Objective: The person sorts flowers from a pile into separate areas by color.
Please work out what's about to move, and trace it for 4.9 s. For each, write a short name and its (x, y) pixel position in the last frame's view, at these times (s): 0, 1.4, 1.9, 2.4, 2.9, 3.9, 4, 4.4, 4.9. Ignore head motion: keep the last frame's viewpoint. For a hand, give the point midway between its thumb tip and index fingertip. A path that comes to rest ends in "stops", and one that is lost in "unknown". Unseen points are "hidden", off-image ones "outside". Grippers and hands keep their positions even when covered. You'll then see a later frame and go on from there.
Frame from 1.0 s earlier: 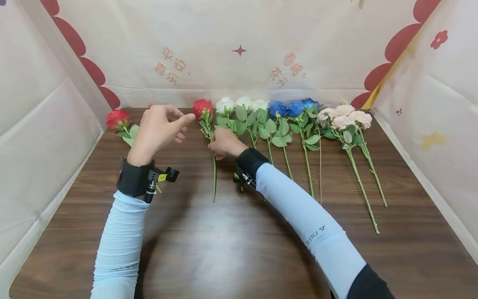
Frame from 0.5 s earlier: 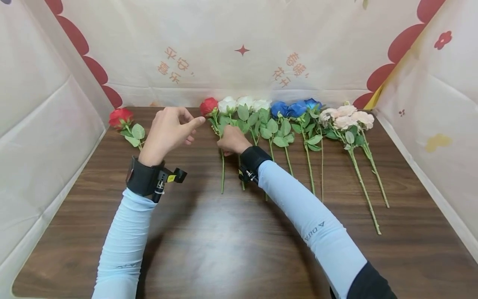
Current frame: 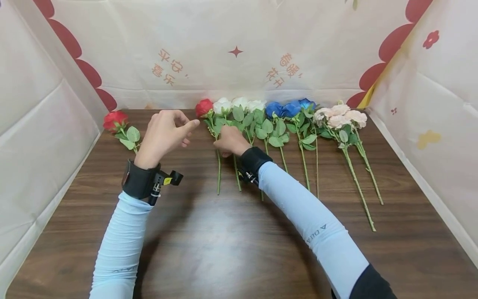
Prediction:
red rose: (214, 134) (223, 134) stops
red rose: (134, 147) (134, 148) (135, 148) (134, 137) (151, 128) (236, 134) (237, 133) (240, 133) (232, 142)
left hand: (203, 127) (141, 141) (141, 148) (138, 140) (161, 133) (243, 142) (244, 142) (245, 142) (229, 131)
right hand: (227, 146) (253, 154) (253, 154) (253, 153) (254, 152) (241, 157) (241, 157) (241, 157) (237, 164)

